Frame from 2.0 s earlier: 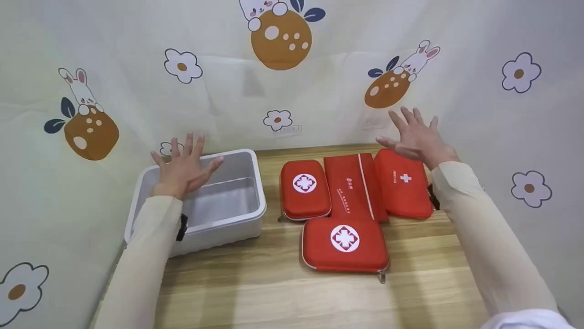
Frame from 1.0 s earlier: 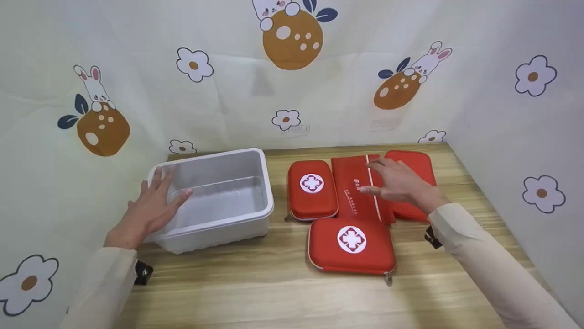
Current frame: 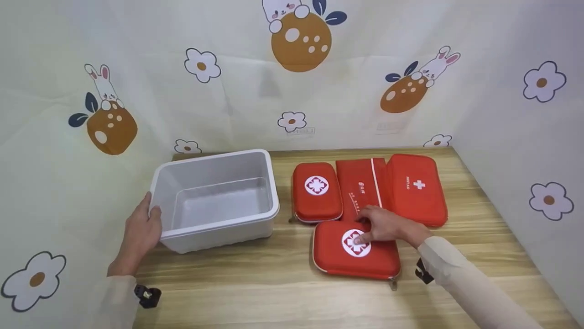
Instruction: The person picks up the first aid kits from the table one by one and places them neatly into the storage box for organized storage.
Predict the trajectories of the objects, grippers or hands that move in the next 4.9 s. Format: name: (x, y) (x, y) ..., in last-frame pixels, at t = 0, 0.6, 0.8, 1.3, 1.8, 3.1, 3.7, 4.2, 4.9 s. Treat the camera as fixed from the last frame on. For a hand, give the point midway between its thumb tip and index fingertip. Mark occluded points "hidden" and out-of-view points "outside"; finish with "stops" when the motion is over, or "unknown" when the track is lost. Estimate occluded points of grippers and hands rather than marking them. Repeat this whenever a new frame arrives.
red hard first aid case with round emblem: (356, 249) (355, 251) (355, 251) (351, 245) (344, 223) (283, 171) (243, 181) (222, 192) (216, 204)
right hand: (351, 235) (352, 236) (353, 235) (362, 227) (361, 202) (300, 149) (260, 162) (236, 174) (226, 186)

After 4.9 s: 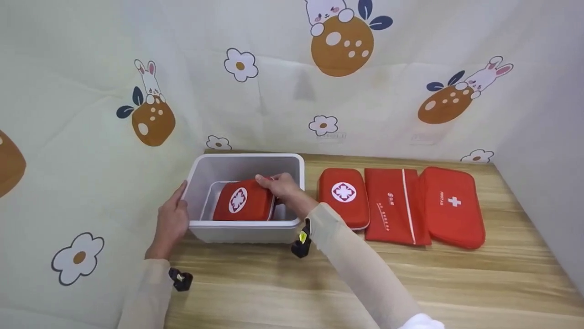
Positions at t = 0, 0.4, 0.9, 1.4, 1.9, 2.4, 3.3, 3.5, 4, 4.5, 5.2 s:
red hard first aid case with round emblem: (344, 196) (344, 196) (344, 196) (344, 196) (344, 196) (344, 196) (346, 207) (346, 206) (346, 197) (349, 180) (337, 159)
right hand: (255, 185) (253, 201) (261, 204) (269, 182) (299, 179) (341, 200) (348, 218) (354, 215) (358, 196) (366, 179) (358, 163)

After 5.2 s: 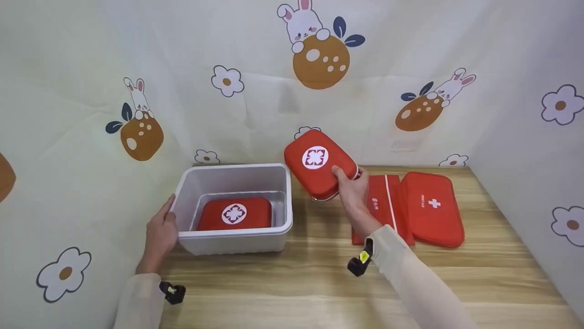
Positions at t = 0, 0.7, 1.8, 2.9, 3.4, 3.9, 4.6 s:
red hard first aid case with round emblem: (319, 164) (271, 166) (229, 204) stops
right hand: (341, 169) (300, 163) (251, 190) (254, 210) (259, 197) (271, 187) (326, 195)

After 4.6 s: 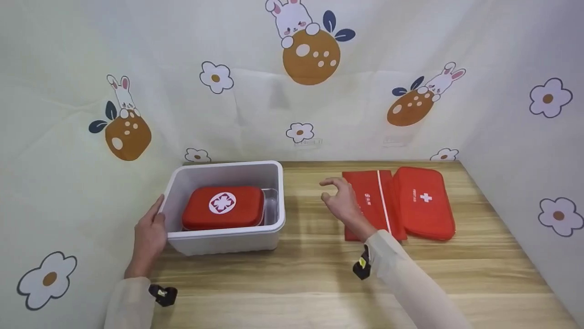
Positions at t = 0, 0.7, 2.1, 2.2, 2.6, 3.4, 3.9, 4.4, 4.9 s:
flat red pouch with white stripe: (373, 204) (373, 204) (367, 198) (367, 196) (373, 188) (369, 184) (354, 181) (339, 172) (324, 166)
right hand: (319, 192) (375, 209) (382, 224) (385, 218) (392, 202) (393, 191) (383, 184) (369, 176) (356, 168)

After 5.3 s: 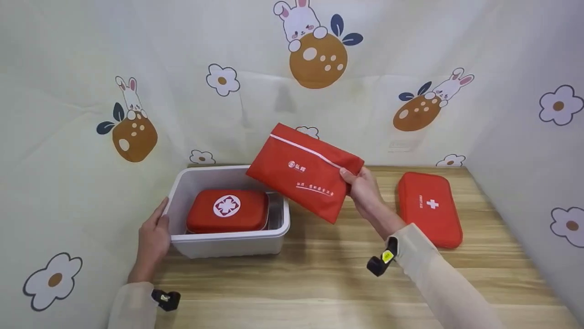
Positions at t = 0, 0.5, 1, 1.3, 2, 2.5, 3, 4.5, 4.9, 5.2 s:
flat red pouch with white stripe: (305, 171) (272, 178) (245, 195) (237, 200) (229, 204) stops
right hand: (337, 169) (302, 169) (274, 177) (265, 181) (266, 189) (266, 193) (278, 192) (410, 212) (434, 216) (444, 222)

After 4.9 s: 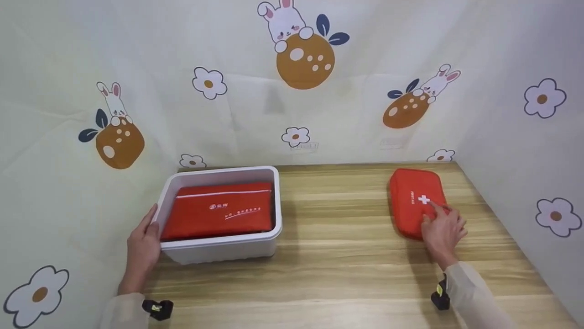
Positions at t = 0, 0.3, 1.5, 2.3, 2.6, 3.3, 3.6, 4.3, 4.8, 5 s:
red soft first aid bag with white cross: (421, 203) (421, 203) (416, 198) (399, 183) (383, 180) (338, 177) (324, 172) (272, 182) (240, 194) (231, 199)
right hand: (426, 212) (436, 217) (440, 219) (429, 193) (416, 187) (378, 173) (365, 167) (312, 169) (281, 174) (270, 175)

